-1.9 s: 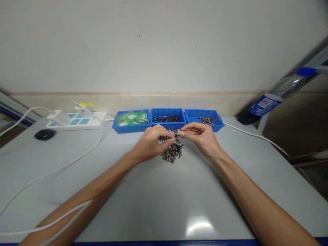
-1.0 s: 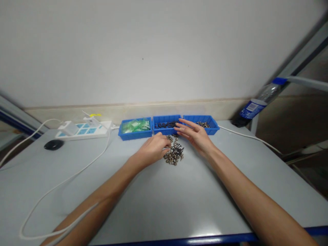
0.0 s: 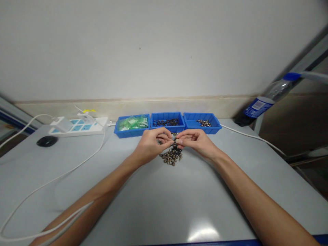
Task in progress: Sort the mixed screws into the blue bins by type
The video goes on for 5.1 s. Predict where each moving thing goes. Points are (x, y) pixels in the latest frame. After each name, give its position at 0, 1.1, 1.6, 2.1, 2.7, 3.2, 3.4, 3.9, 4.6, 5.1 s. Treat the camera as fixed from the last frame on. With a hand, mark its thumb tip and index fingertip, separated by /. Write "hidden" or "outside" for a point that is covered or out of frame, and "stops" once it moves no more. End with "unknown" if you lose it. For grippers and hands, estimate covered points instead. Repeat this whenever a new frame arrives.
left hand: (174, 142)/(172, 139) (170, 139)/(173, 140) (175, 140)/(171, 136) (178, 137)/(175, 135) (172, 142)/(170, 146) (172, 144)/(170, 139) (170, 144)/(170, 140) (167, 151)/(171, 156) (168, 142)/(172, 144) (174, 143)/(173, 143)
right hand: (177, 141)/(175, 138) (184, 131)/(182, 129) (178, 142)/(176, 137) (182, 136)/(180, 133) (195, 121)/(194, 120) (178, 143)/(176, 139) (176, 142)/(176, 139) (182, 129)/(180, 118) (183, 131)/(181, 128) (179, 143)/(177, 139)

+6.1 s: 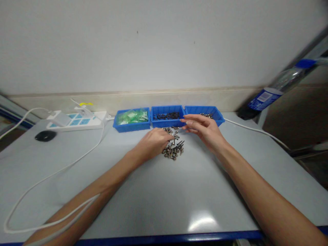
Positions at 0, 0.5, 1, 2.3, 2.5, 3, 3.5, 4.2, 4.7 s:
left hand: (168, 141)/(173, 141) (169, 132)/(174, 131) (174, 135)/(174, 134) (169, 136)/(172, 134) (174, 135)/(171, 131) (175, 136)/(173, 134) (166, 139)/(167, 140) (175, 136)/(173, 134) (170, 139)/(176, 139)
right hand: (186, 122)/(184, 117) (185, 124)/(183, 122) (180, 136)/(178, 131) (183, 127)/(182, 124) (180, 135)/(177, 132) (180, 136)/(177, 133) (185, 122)/(183, 114) (180, 138)/(176, 133) (183, 121)/(182, 106)

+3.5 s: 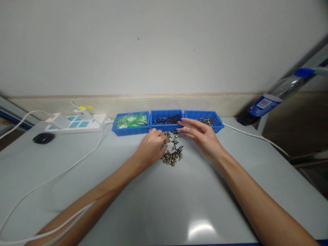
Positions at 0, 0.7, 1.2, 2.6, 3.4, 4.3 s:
left hand: (164, 144)/(165, 144) (173, 141)/(172, 140) (169, 144)/(175, 144) (168, 145)/(168, 149) (172, 145)/(173, 145) (164, 144)/(166, 148)
right hand: (184, 128)/(182, 119) (178, 144)/(175, 138) (181, 127)/(181, 111) (178, 130)/(179, 114) (179, 138)/(178, 135) (185, 128)/(181, 119)

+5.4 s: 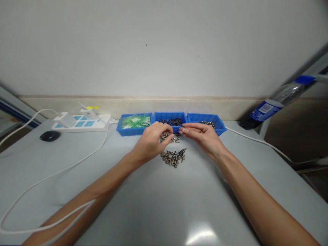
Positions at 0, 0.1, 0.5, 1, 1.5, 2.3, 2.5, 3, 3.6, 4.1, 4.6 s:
black screw: hidden hidden hidden hidden (189, 148) (189, 148) (189, 148) (183, 151) (181, 141) (182, 142) (184, 143)
left hand: (173, 136)/(173, 135) (174, 140)/(177, 140) (177, 152)/(179, 153) (171, 142)/(175, 141) (167, 144)/(166, 148) (172, 149)/(171, 144) (170, 164)/(170, 154) (171, 155)/(172, 153) (171, 152)/(173, 152) (175, 158)/(179, 156) (175, 151)/(178, 151)
right hand: (183, 131)/(183, 125) (184, 127)/(184, 117) (190, 153)/(182, 148) (183, 144)/(179, 144) (182, 139)/(179, 136) (179, 142)/(178, 140) (184, 129)/(183, 120) (184, 154)/(180, 154) (183, 149)/(176, 148) (185, 145)/(184, 141) (195, 129)/(193, 125)

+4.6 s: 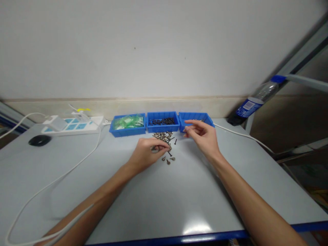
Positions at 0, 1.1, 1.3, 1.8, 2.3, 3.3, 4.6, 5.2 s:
silver thumb screw: (168, 162) (168, 160) (166, 157) (168, 145) (168, 146) hidden hidden hidden
silver thumb screw: (163, 159) (163, 159) (163, 159) (163, 159) (163, 159) (165, 148) hidden hidden
silver thumb screw: (170, 148) (195, 120) (195, 121) hidden hidden hidden hidden hidden
left hand: (167, 149)/(170, 148) (168, 162)/(171, 162) (167, 158)/(169, 161) (167, 147)/(167, 145) (168, 147)/(160, 144) (164, 150)/(165, 147) (168, 153)/(168, 153) (163, 147)/(164, 145)
right hand: (185, 127)/(183, 124) (199, 119)/(201, 115) (198, 121)/(198, 119) (172, 144)/(170, 140) (169, 145)/(169, 143) (175, 139)/(174, 136) (190, 124)/(188, 120) (170, 148)/(167, 144)

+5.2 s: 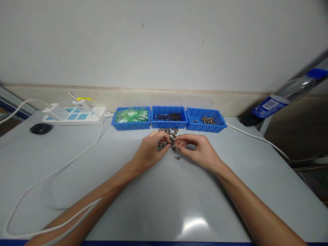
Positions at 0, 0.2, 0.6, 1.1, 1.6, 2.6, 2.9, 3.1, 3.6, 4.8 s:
left hand: (168, 144)/(169, 143) (167, 144)/(168, 144) (167, 146)/(168, 144) (169, 145)/(171, 142) (178, 155)/(176, 156) (174, 142)/(170, 141) (170, 144)/(173, 143) (169, 144)/(171, 144) (172, 144)/(175, 140) (168, 145)/(167, 147)
right hand: (176, 147)/(172, 142) (173, 149)/(169, 143) (175, 148)/(175, 143) (179, 146)/(179, 143) (189, 123)/(189, 112) (182, 142)/(181, 137) (194, 127)/(196, 121) (182, 142)/(180, 137) (184, 140)/(184, 133) (176, 143)/(174, 139)

